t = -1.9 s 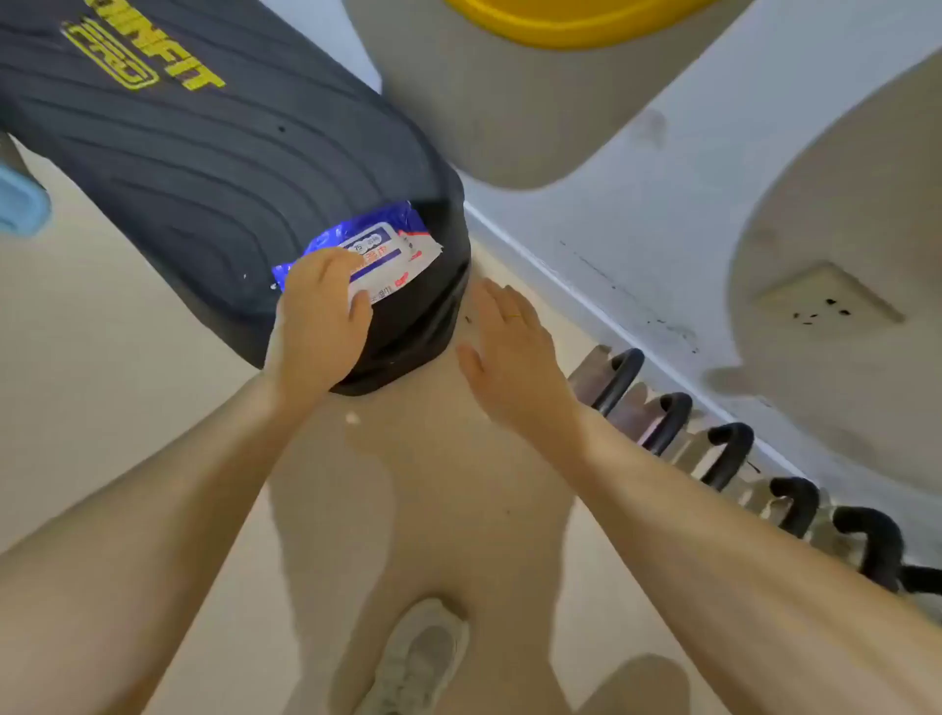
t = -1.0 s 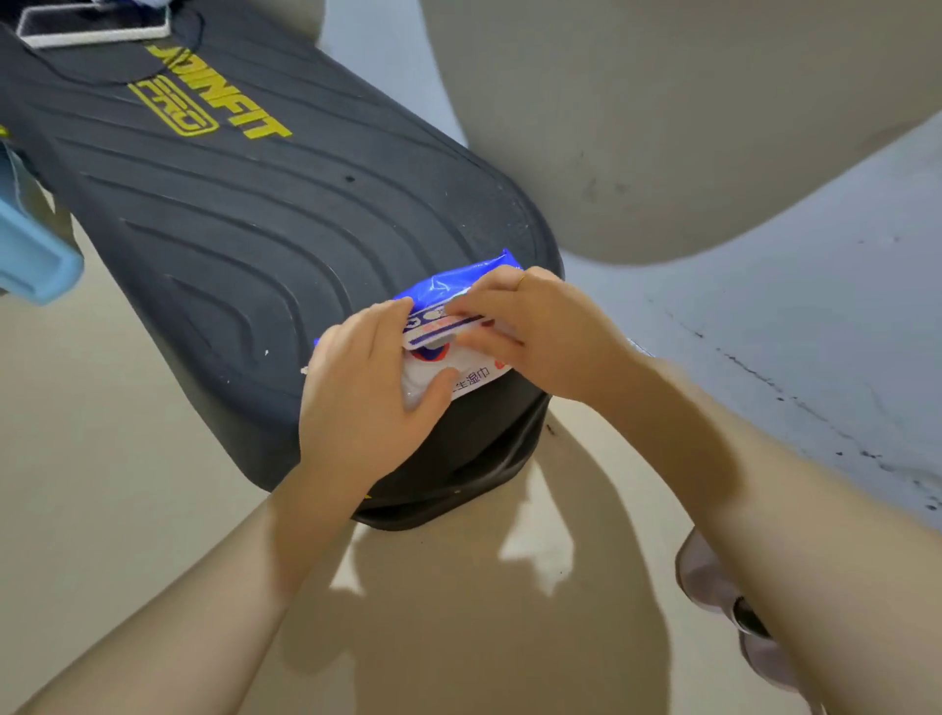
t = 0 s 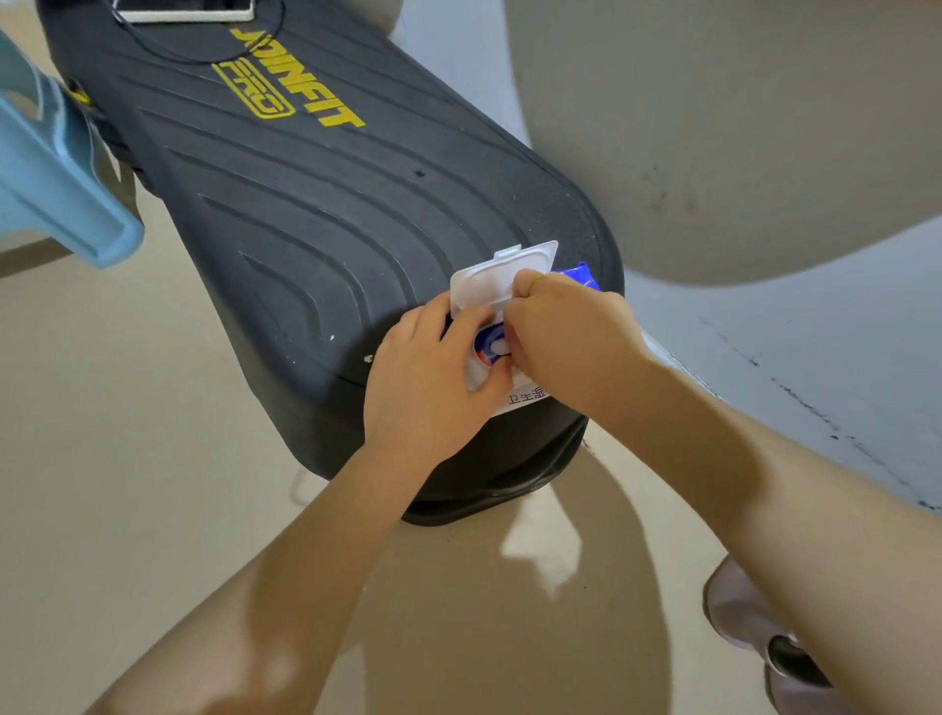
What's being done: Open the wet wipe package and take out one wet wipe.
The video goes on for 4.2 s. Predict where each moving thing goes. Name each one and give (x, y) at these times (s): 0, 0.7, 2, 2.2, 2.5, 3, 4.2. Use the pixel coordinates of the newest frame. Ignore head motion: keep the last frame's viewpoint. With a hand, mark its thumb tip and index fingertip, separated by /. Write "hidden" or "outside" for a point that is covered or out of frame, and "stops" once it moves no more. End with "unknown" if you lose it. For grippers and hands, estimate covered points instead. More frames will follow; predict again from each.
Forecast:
blue and white wet wipe package: (486, 346) (485, 347) (486, 349) (488, 348) (483, 349) (490, 345) (507, 344)
white wet wipe: hidden hidden (508, 340) (531, 340) (520, 330) (525, 323) (618, 322)
left hand: (508, 355)/(484, 308) (510, 355)/(483, 316) (510, 358)/(496, 326) (508, 360)/(497, 334) (505, 364)/(493, 341) (499, 359)/(491, 354) (504, 345)/(497, 343)
right hand: (529, 327)/(512, 326) (504, 327)/(501, 332) (521, 324)/(511, 336) (553, 314)/(532, 311) (508, 332)/(532, 342) (553, 305)/(535, 333) (677, 258)/(657, 264)

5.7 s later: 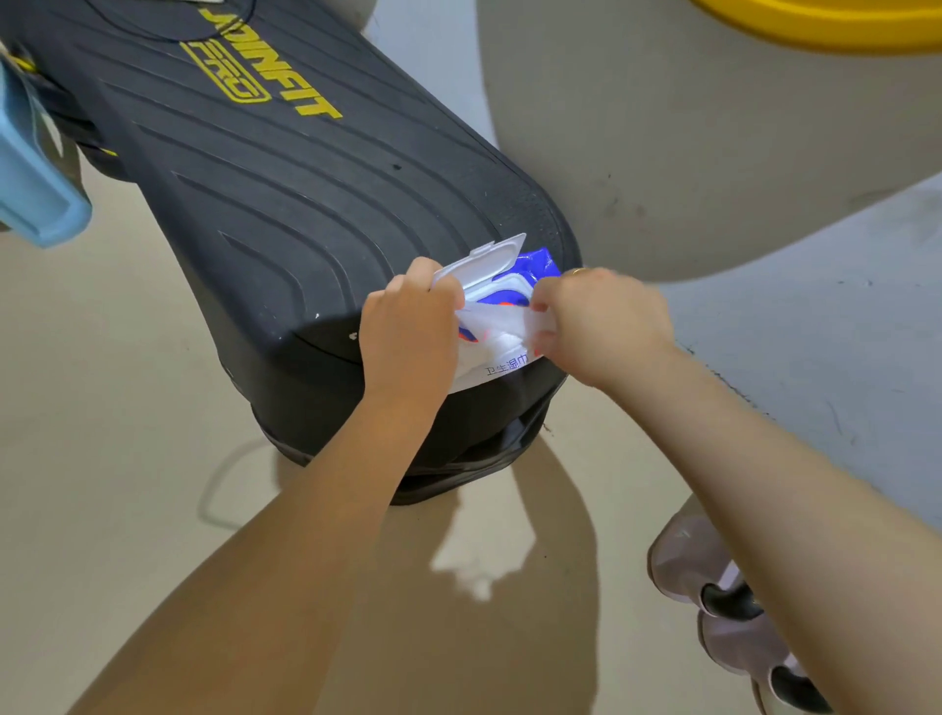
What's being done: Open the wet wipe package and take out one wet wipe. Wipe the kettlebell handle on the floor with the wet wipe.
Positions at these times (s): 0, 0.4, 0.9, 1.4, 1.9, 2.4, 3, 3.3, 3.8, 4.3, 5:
blue and white wet wipe package: (474, 324) (472, 321) (470, 314) (474, 310) (648, 362) stops
white wet wipe: (508, 323) (528, 292) (554, 372) (587, 392) (757, 487) (805, 612) (798, 564) (785, 536) (793, 525) (771, 504) (766, 512)
left hand: (448, 324)/(445, 315) (447, 292)/(455, 292) (477, 306)/(463, 312) (514, 365)/(502, 343) (785, 517)/(753, 474) (804, 564)/(808, 580) (774, 588)/(782, 572) (777, 591)/(772, 567) (773, 590)/(784, 573) (775, 592)/(793, 568) (774, 587)/(780, 580)
right hand: (548, 313)/(537, 290) (533, 286)/(543, 291) (542, 327)/(492, 287) (573, 325)/(567, 312) (761, 455)/(749, 456) (813, 587)/(793, 597) (849, 563)/(809, 557) (769, 535)/(761, 540) (778, 522)/(793, 528) (775, 501)/(778, 513) (769, 490)/(767, 517)

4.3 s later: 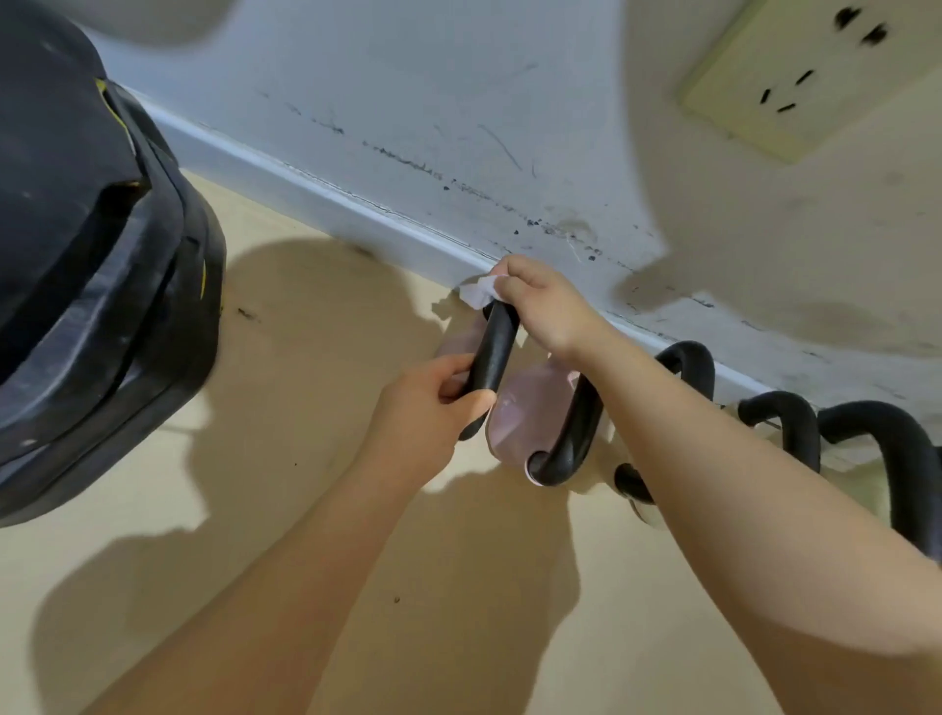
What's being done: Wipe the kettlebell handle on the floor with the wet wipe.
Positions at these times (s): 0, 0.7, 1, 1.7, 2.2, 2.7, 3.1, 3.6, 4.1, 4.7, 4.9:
white wet wipe: (481, 292) (477, 304) (494, 277) (511, 325) (481, 373) (497, 361) (482, 398) (458, 435) (498, 347) (484, 348) (485, 337)
left hand: (490, 392)/(504, 356) (488, 387)/(493, 377) (487, 390)/(508, 390) (491, 388)/(501, 377) (490, 390)/(502, 395) (476, 406)/(487, 366) (470, 407)/(476, 376) (470, 408)/(478, 384) (367, 394)/(378, 367) (381, 422)/(413, 403) (400, 420)/(430, 403)
right hand: (487, 286)/(488, 300) (470, 276)/(483, 309) (506, 285)/(492, 287) (516, 297)/(470, 332) (490, 336)/(504, 343) (473, 359)/(454, 361) (494, 385)/(468, 396) (444, 441)/(471, 386) (468, 424)/(467, 398) (508, 418)/(466, 382) (489, 383)/(480, 381)

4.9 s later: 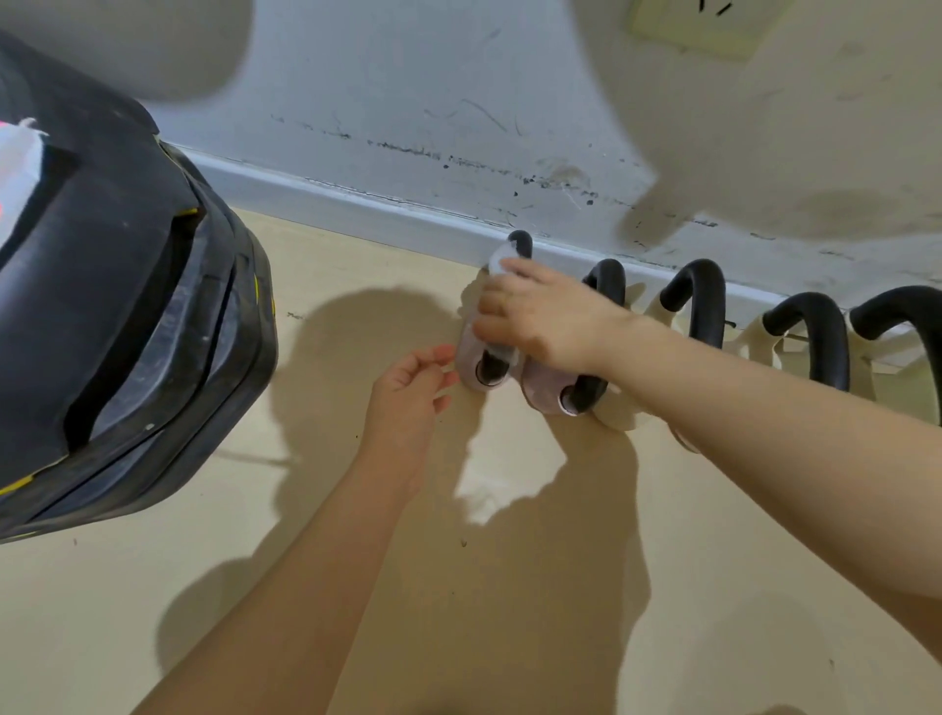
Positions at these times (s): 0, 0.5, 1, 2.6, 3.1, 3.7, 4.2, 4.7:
white wet wipe: (500, 288) (511, 296) (498, 300) (513, 366) (624, 365) (594, 349) (604, 346) hidden
left hand: (437, 369)/(460, 348) (478, 343)/(491, 325) (514, 345)/(512, 319) (457, 340)/(473, 325) (613, 376)/(605, 374) (605, 365)/(598, 379) (604, 366)/(598, 373) (606, 370)/(604, 371)
right hand: (511, 326)/(503, 330) (501, 315)/(486, 254) (490, 276)/(492, 293) (525, 401)/(505, 420) (631, 351)/(607, 299) (612, 377)/(588, 355) (622, 314)/(600, 323) (614, 292)/(584, 283)

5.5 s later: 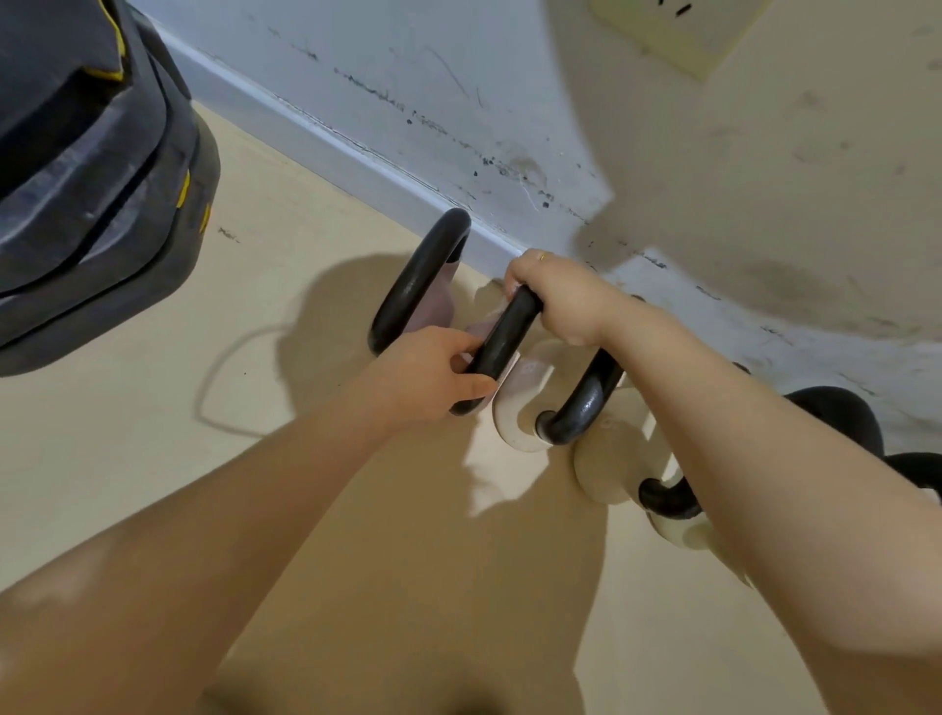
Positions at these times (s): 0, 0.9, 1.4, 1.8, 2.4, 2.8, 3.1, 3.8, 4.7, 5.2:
white wet wipe: hidden (484, 343) (503, 315) (489, 326) (459, 387) (459, 390) (458, 361) (395, 500) (673, 352) (643, 329)
left hand: (491, 378)/(491, 374) (487, 379)/(470, 382) (457, 355)/(472, 344) (429, 325)/(460, 327) (500, 350)/(503, 338) (503, 356)/(498, 348) (490, 301)/(480, 297) (405, 302)/(436, 343) (625, 395)/(591, 401) (589, 426)/(561, 433)
right hand: (547, 308)/(510, 299) (482, 355)/(443, 316) (509, 306)/(495, 323) (502, 305)/(499, 321) (433, 370)/(470, 359) (479, 360)/(480, 328) (473, 346)/(529, 298) (404, 451)/(397, 445) (711, 344)/(682, 330) (565, 352)/(579, 394)

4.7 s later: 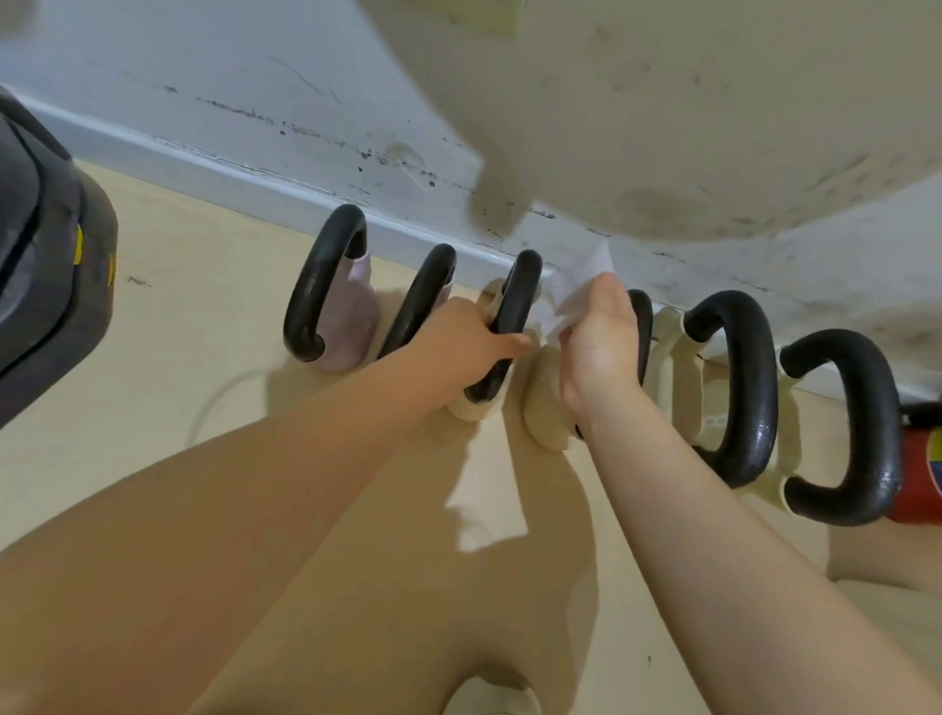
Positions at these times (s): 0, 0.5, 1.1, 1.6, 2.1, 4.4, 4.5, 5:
white wet wipe: (571, 290) (540, 276) (504, 259) (544, 267) (524, 297) (480, 385) (473, 367) (526, 340)
left hand: (532, 338)/(509, 353) (504, 374)/(487, 388) (508, 359)/(496, 375) (525, 344)/(504, 368) (520, 341)/(506, 362) (386, 381)/(409, 350) (382, 383)/(405, 353) (372, 393)/(398, 364)
right hand: (598, 274)/(577, 270) (464, 310)/(491, 348) (532, 239)/(508, 268) (588, 244)/(542, 272) (548, 268)/(533, 282) (507, 381)/(507, 315) (486, 361)/(487, 297) (505, 381)/(509, 380)

